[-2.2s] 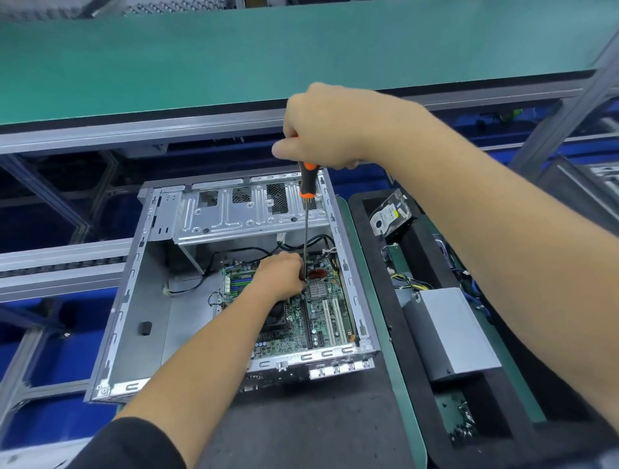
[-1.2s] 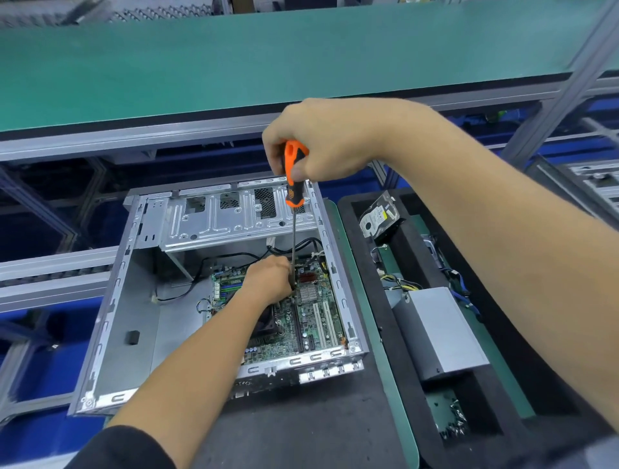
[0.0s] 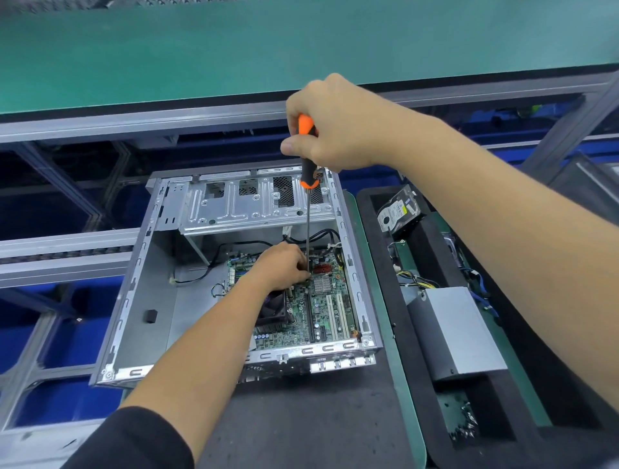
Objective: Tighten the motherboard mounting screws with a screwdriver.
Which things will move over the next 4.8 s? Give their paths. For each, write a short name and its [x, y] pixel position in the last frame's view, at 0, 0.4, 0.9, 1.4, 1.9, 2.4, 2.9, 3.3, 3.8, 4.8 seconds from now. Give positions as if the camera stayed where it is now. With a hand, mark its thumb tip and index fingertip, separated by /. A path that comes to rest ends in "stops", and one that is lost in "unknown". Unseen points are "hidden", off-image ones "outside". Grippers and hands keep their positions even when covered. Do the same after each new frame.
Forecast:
orange and black long screwdriver: [309, 182] [319, 182] [326, 181] [321, 187] [309, 191] [308, 191] [311, 186] [311, 187] [307, 187] [299, 194]
left hand: [309, 271]/[300, 272] [300, 273]/[307, 272] [308, 273]/[300, 261] [304, 272]/[301, 263] [304, 273]/[306, 267] [296, 270]/[303, 274] stops
right hand: [279, 141]/[304, 142] [316, 142]/[312, 148] [318, 140]/[322, 146] [326, 157]/[313, 160] [304, 153]/[296, 152] [279, 150]/[309, 151] [294, 146]/[307, 151] [300, 150]/[302, 157] [294, 145]/[300, 155] [303, 157]/[286, 162]

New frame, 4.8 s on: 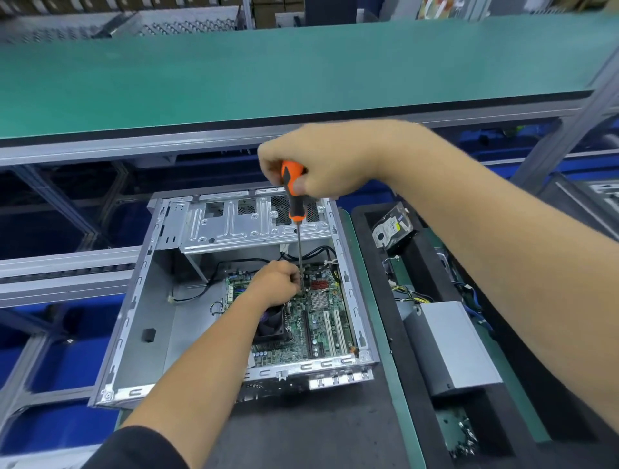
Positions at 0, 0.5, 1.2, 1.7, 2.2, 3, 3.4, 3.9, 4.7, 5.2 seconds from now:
orange and black long screwdriver: [297, 215] [302, 212] [305, 209] [296, 213] [401, 95] [474, 236] [471, 251] [472, 260] [474, 258] [462, 89]
left hand: [291, 284]/[293, 288] [291, 284]/[292, 289] [293, 301]/[295, 299] [307, 295]/[299, 299] [432, 240]/[389, 267] [458, 427]/[452, 428] [451, 405]/[458, 408] [449, 403]/[460, 402] [453, 406]/[459, 407] [411, 349]/[417, 361]
right hand: [301, 180]/[285, 185] [268, 170]/[304, 174] [302, 176]/[290, 175] [271, 192]/[280, 166] outside/[405, 24] [455, 186]/[484, 198] [453, 202]/[480, 214] [455, 214]/[475, 225] [454, 208]/[475, 221] [467, 1]/[478, 33]

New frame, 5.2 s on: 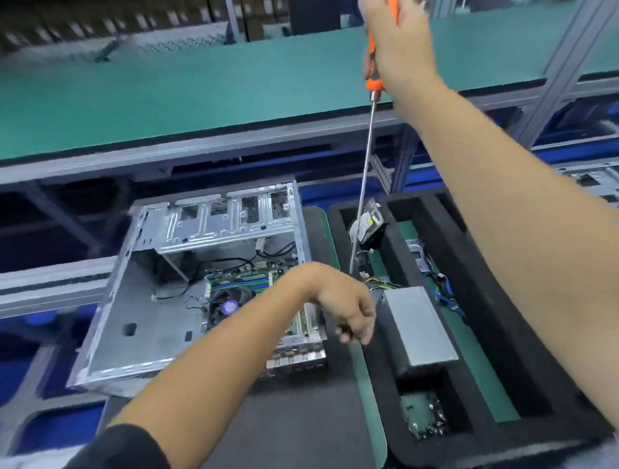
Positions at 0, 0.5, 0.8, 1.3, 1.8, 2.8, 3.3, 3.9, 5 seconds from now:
orange and black long screwdriver: [374, 87] [252, 104] [253, 117] [259, 131] [253, 138] [257, 187] [262, 193] [269, 191] [269, 192]
left hand: [357, 328]/[363, 339] [248, 271]/[252, 274] [255, 270]/[258, 269] [258, 271]/[259, 269] [258, 270]/[252, 275] [301, 283]/[287, 279] [303, 281]/[294, 284] stops
right hand: [365, 10]/[375, 38] [239, 20]/[250, 50] [242, 41]/[252, 68] [248, 61]/[260, 85] [240, 71]/[253, 93] [223, 153]/[244, 149] [227, 162]/[248, 155] [241, 160]/[252, 161] [240, 162]/[254, 161]

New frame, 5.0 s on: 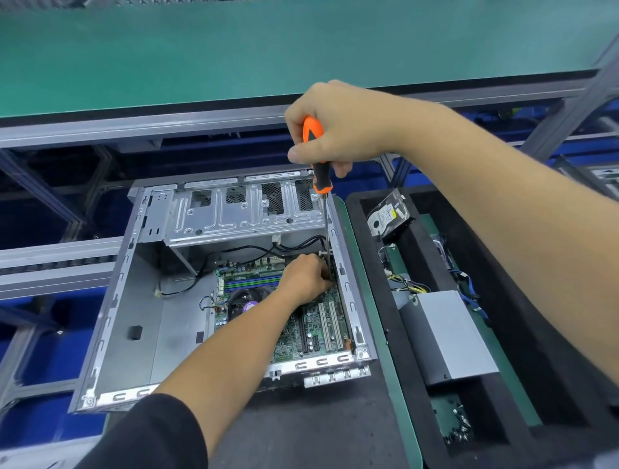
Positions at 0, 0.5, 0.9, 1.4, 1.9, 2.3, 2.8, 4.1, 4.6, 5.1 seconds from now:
orange and black long screwdriver: [323, 187] [323, 192] [327, 170] [328, 165] [329, 167] [335, 161] [337, 163] [320, 176] [320, 188] [325, 186]
left hand: [329, 282]/[323, 282] [328, 280]/[320, 280] [325, 275]/[319, 273] [324, 279]/[324, 271] [316, 274]/[323, 268] [317, 273]/[319, 273] [331, 280]/[317, 276] [326, 278]/[315, 277] [324, 282]/[328, 278] [328, 282]/[327, 276]
right hand: [290, 148]/[307, 148] [291, 155]/[307, 154] [299, 126]/[316, 124] [301, 117]/[320, 120] [307, 119]/[321, 124] [315, 106]/[327, 111] [321, 108]/[331, 112] [290, 128]/[308, 129] [288, 147]/[303, 148] [299, 143]/[313, 144]

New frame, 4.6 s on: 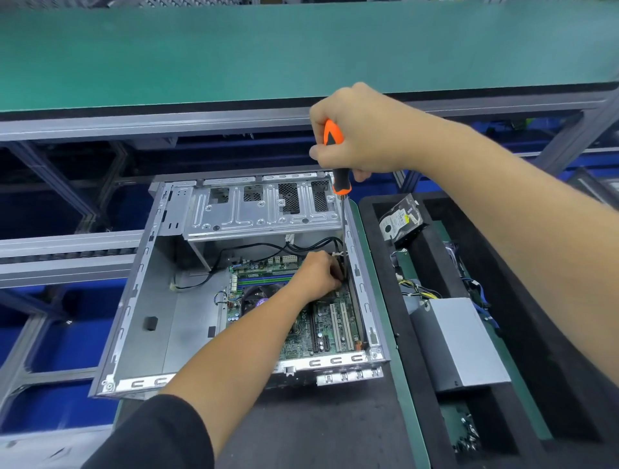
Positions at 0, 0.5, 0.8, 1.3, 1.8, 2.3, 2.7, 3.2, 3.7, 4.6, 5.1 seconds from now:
orange and black long screwdriver: [342, 189] [348, 186] [347, 189] [347, 189] [348, 192] [347, 195] [344, 194] [352, 199] [344, 198] [344, 195] [352, 198]
right hand: [314, 147]/[328, 149] [324, 144]/[338, 145] [324, 148]/[338, 149] [325, 146]/[336, 148] [325, 155]/[337, 156] [323, 153]/[337, 156] [329, 149]/[329, 152] [322, 144]/[359, 155] [337, 165]/[335, 167] [326, 153]/[345, 161] [326, 156]/[358, 162]

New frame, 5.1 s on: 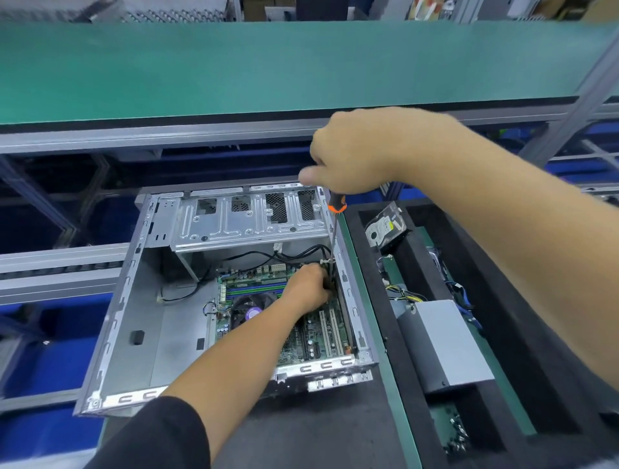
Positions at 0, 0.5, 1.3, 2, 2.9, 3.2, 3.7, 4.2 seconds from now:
right hand: [311, 166]/[341, 172] [324, 166]/[324, 175] [326, 172]/[332, 170] [335, 170]/[324, 178] [320, 182]/[324, 177] [319, 176]/[334, 174] [320, 186]/[315, 185] [301, 170]/[334, 168]

